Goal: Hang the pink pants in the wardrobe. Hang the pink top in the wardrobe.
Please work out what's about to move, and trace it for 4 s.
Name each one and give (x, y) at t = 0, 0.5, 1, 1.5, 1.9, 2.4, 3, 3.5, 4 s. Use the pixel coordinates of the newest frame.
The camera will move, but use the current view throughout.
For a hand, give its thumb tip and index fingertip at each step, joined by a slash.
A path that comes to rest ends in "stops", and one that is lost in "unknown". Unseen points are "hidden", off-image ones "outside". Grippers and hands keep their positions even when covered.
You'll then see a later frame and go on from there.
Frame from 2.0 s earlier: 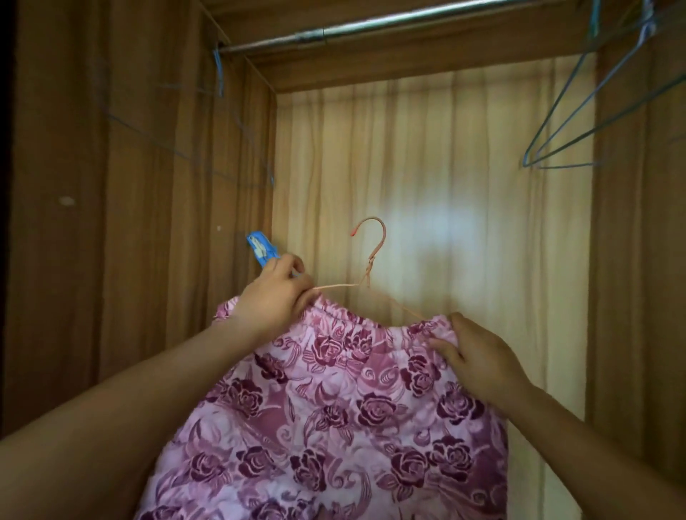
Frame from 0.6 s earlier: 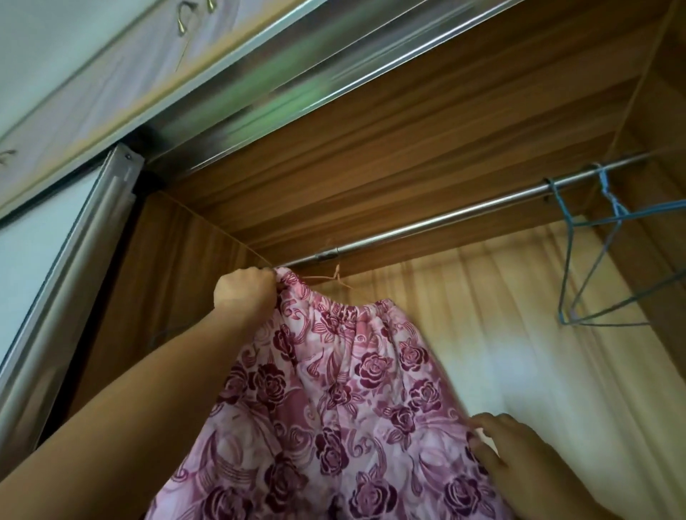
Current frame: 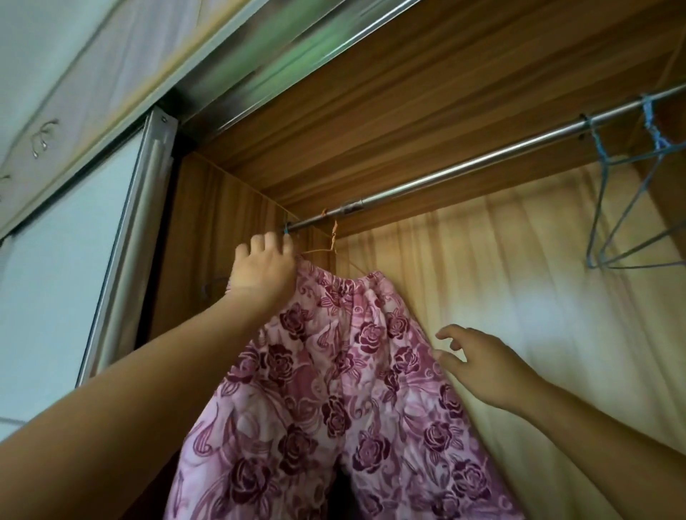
pink floral pants: (332, 397) (325, 381) (325, 381) (325, 381) hidden hidden hidden hidden hidden
left hand: (285, 267)/(282, 236) (429, 419)/(419, 397) outside unknown
right hand: (432, 350)/(436, 337) (485, 407)/(490, 389) outside unknown

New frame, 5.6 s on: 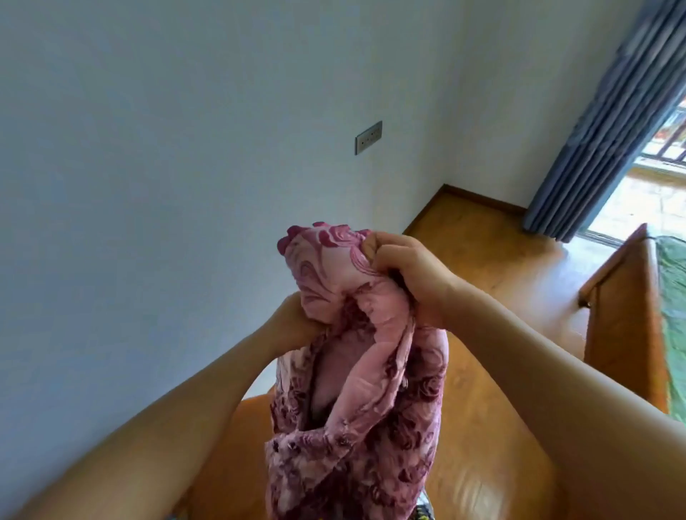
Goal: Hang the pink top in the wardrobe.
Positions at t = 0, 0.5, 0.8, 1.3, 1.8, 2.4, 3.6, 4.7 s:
pink floral top: (359, 375) (351, 384) (349, 392) (350, 390) (301, 353) (331, 185) hidden hidden
left hand: (329, 323)/(329, 300) (298, 285)/(315, 258) (338, 314)/(337, 251) (228, 317)/(242, 305) (178, 219)/(201, 203) outside unknown
right hand: (371, 272)/(381, 266) (401, 304)/(405, 274) (376, 274)/(378, 267) (387, 277)/(376, 248) (429, 292)/(421, 266) outside unknown

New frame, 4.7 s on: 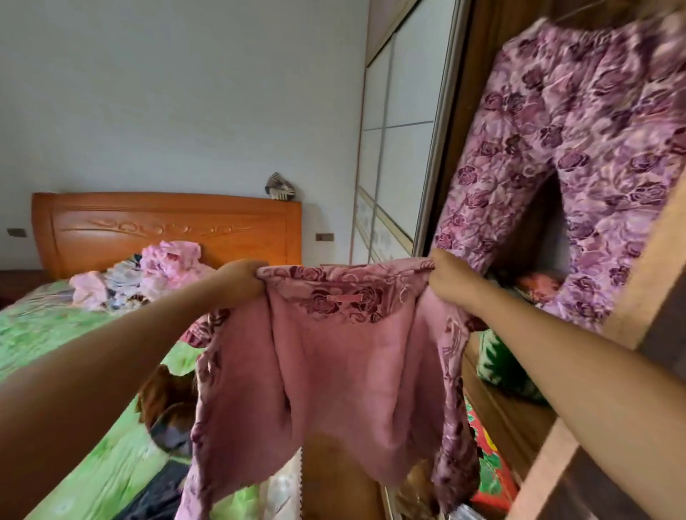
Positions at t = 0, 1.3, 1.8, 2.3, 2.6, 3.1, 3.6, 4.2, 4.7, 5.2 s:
pink floral top: (338, 370) (422, 289) (431, 226) (452, 161) (486, 151) (544, 138) (495, 162) (491, 146) stops
left hand: (258, 282)/(261, 285) (419, 246)/(411, 246) (473, 223)/(465, 222) (543, 171)/(528, 169) (584, 133)/(582, 128) (622, 84)/(612, 84) (585, 213)/(581, 211) (585, 213)/(575, 215) (652, 107)/(647, 111) (652, 83)/(675, 45)
right hand: (433, 274)/(429, 270) (463, 260)/(486, 263) (519, 247)/(545, 249) (616, 193)/(649, 197) (669, 144)/outside outside (648, 221)/(657, 240) (638, 213)/(670, 224) outside outside

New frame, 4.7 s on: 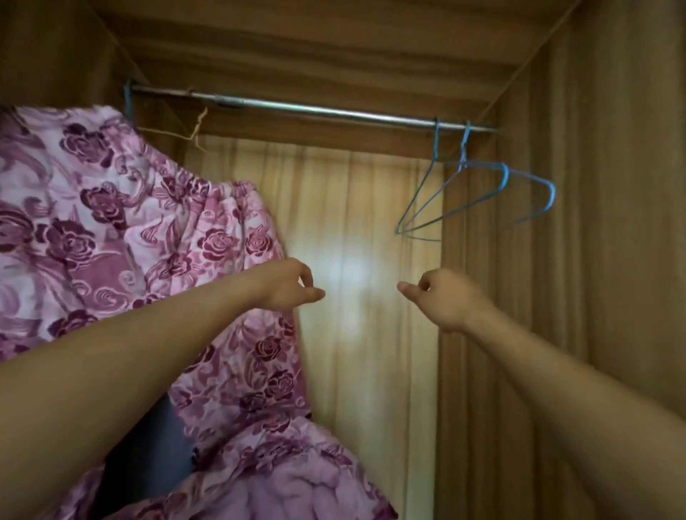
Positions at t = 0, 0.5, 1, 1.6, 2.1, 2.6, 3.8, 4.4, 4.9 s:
pink floral top: (284, 480) (284, 480) (284, 480) (284, 480) outside outside outside outside (285, 398)
blue wire hanger: (448, 189) (444, 183) (436, 150) (275, 319) (209, 428) (224, 431) (282, 459) (305, 366) (338, 275)
left hand: (325, 291)/(308, 292) (339, 267)/(334, 230) (314, 235)/(306, 210) (273, 274)/(267, 296) (230, 384)/(226, 392) (241, 386)/(235, 390) (192, 496)/(200, 496) (262, 377)/(268, 378) (260, 311)/(289, 293)
right hand: (399, 280)/(424, 299) (484, 141)/(479, 155) (510, 102)/(486, 112) (414, 263)/(383, 290) (353, 449)/(358, 448) (351, 383)/(358, 381) (315, 445)/(320, 416) (326, 377)/(346, 361) (376, 279)/(392, 288)

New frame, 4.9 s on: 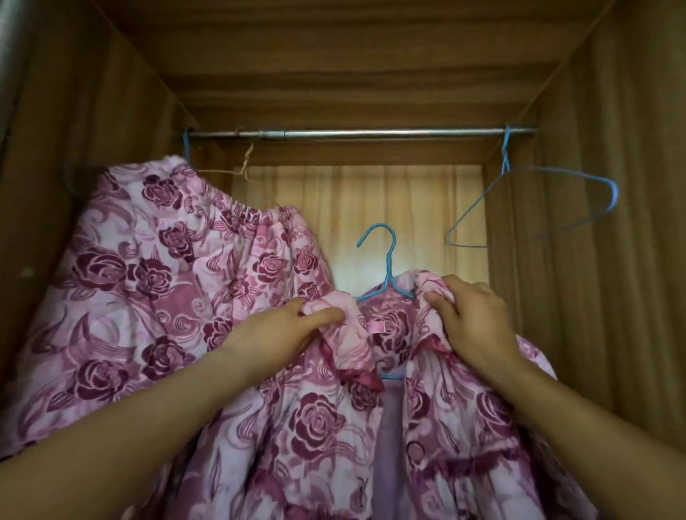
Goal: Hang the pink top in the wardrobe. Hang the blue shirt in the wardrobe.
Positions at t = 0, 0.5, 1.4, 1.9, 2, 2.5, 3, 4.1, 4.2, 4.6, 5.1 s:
pink floral top: (386, 418) (349, 369) (299, 292) (250, 259) (240, 261) (245, 275) (232, 284) (222, 354) stops
blue wire hanger: (388, 289) (378, 250) (340, 201) (303, 163) (293, 161) (291, 172) (289, 169) (287, 181) (287, 181) hidden hidden
left hand: (317, 329)/(344, 311) (293, 274)/(309, 253) (278, 213)/(302, 205) (256, 153)/(279, 150) (244, 152)/(266, 149) (236, 184)/(256, 168) (262, 226)/(274, 209) (336, 442)/(325, 403) (347, 475)/(338, 437) outside unknown
right hand: (428, 292)/(444, 300) (391, 283)/(400, 257) (345, 221)/(352, 213) (315, 176)/(319, 174) (303, 178)/(307, 177) (322, 225)/(319, 202) (291, 219)/(291, 194) (402, 464)/(398, 438) (424, 505)/(427, 463) outside unknown

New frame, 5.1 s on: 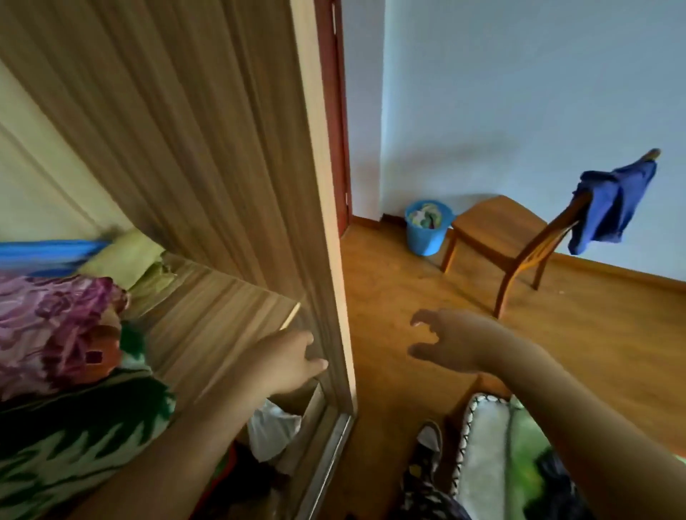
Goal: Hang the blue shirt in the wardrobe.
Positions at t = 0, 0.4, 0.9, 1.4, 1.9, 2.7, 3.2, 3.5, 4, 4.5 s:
blue shirt: (611, 204) (611, 204) (611, 204) (611, 204) (611, 204) (603, 207) (604, 200) (616, 187) (678, 166) (680, 208)
left hand: (328, 357)/(313, 334) (441, 307)/(432, 285) (515, 241)/(507, 230) (543, 197)/(546, 190) (558, 173)/(566, 166) (598, 179)/(604, 181) (626, 166)/(623, 169) (672, 135)/(677, 140) outside outside
right hand: (405, 348)/(408, 320) (499, 329)/(505, 311) (563, 256)/(571, 245) (588, 215)/(603, 216) (591, 177)/(605, 183) (621, 194)/(617, 198) (621, 188)/(620, 187) (600, 180)/(603, 186) outside/(681, 155) outside

